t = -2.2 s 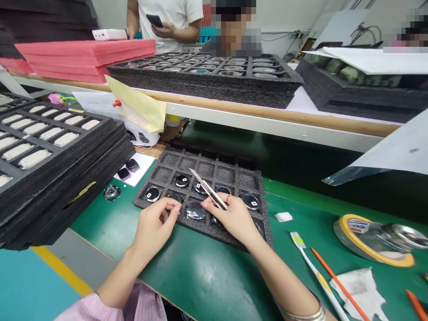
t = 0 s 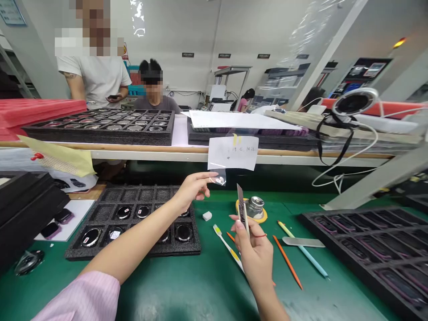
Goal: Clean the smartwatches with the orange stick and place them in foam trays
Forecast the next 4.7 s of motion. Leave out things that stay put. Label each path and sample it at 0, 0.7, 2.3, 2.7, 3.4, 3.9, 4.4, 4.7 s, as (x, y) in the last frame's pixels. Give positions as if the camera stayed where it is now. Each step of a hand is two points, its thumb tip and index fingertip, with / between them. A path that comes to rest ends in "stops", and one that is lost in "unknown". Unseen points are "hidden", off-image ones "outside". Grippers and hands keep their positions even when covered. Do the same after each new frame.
white utility knife: (243, 212) (225, 204) hidden hidden (207, 230) (208, 228) (242, 219) (252, 210)
long strip of clear plastic film: (218, 177) (215, 182) hidden hidden (233, 177) (233, 177) (233, 177) (247, 177)
left hand: (213, 180)/(219, 176) (203, 198)/(200, 203) (129, 212)/(125, 215) (130, 212)/(128, 209) (127, 212)/(124, 201) (135, 228)/(134, 212) (184, 205)/(183, 191) (243, 182)/(235, 169)
right hand: (236, 220)/(228, 217) (231, 208)/(226, 203) unknown

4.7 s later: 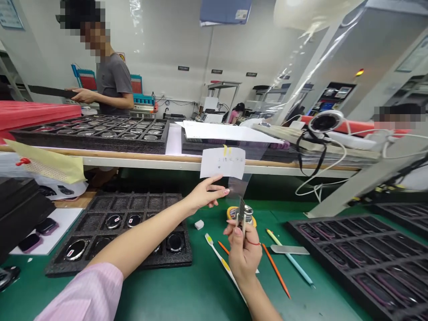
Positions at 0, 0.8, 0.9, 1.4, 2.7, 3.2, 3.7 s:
white utility knife: (241, 218) (230, 209) (229, 210) (203, 200) hidden hidden (197, 239)
long strip of clear plastic film: (237, 185) (216, 188) (216, 188) (204, 184) stops
small piece of clear film: hidden hidden hidden (192, 202) (80, 251) (80, 252) hidden
left hand: (233, 192)/(226, 178) (206, 199)/(202, 202) (204, 199)/(200, 202) (187, 198)/(185, 201) (79, 245)/(75, 252) (72, 250)/(66, 233) (96, 267)/(91, 244)
right hand: (235, 227)/(227, 222) (236, 212)/(233, 207) (236, 211)/(234, 206) (216, 204)/(218, 202) unknown

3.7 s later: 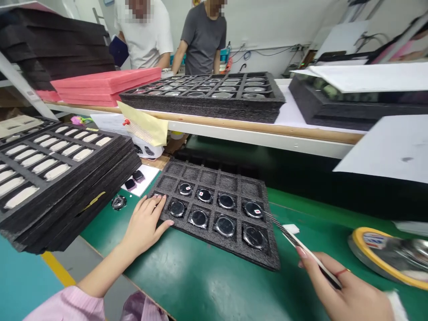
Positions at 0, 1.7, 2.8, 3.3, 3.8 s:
white utility knife: (302, 249) outside outside outside hidden
black foam tray of round watches: (214, 205) (203, 201) (191, 139) (178, 69) (192, 76)
right hand: (295, 253)/(297, 260) (270, 230)/(270, 225) unknown

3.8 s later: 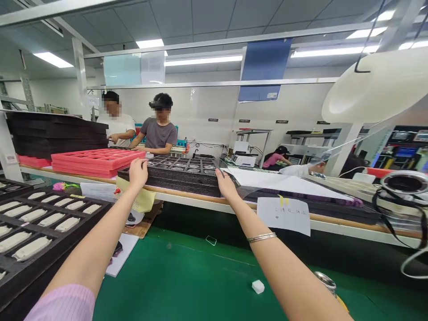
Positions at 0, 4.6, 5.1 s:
black foam tray of purple watches: outside outside (203, 308)

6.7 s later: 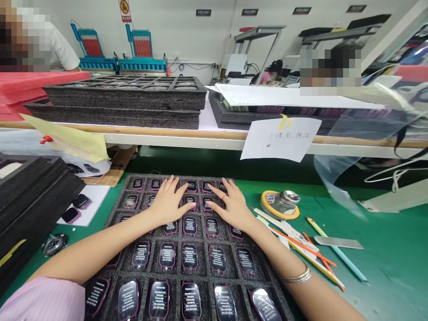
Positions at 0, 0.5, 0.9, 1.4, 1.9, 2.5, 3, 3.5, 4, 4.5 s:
left hand: (195, 203)/(187, 183) (191, 223)/(186, 198) (194, 230)/(191, 203) (188, 230)/(185, 202) (213, 232)/(210, 203) (207, 239)/(204, 207) (212, 266)/(213, 228) (194, 271)/(199, 231) outside/(179, 266) (171, 251)/(170, 215)
right hand: (207, 201)/(209, 186) (214, 216)/(215, 194) (209, 224)/(206, 205) (232, 227)/(231, 206) (231, 225)/(231, 204) unknown

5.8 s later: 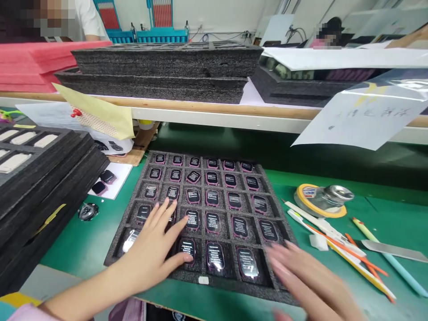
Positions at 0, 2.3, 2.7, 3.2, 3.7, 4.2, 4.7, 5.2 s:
left hand: (188, 252)/(188, 215) (202, 280)/(214, 271) (180, 273)/(190, 257) (227, 283)/(227, 247) (258, 275)/(248, 228) (241, 290)/(255, 274) (242, 289)/(253, 268) (202, 293)/(221, 293)

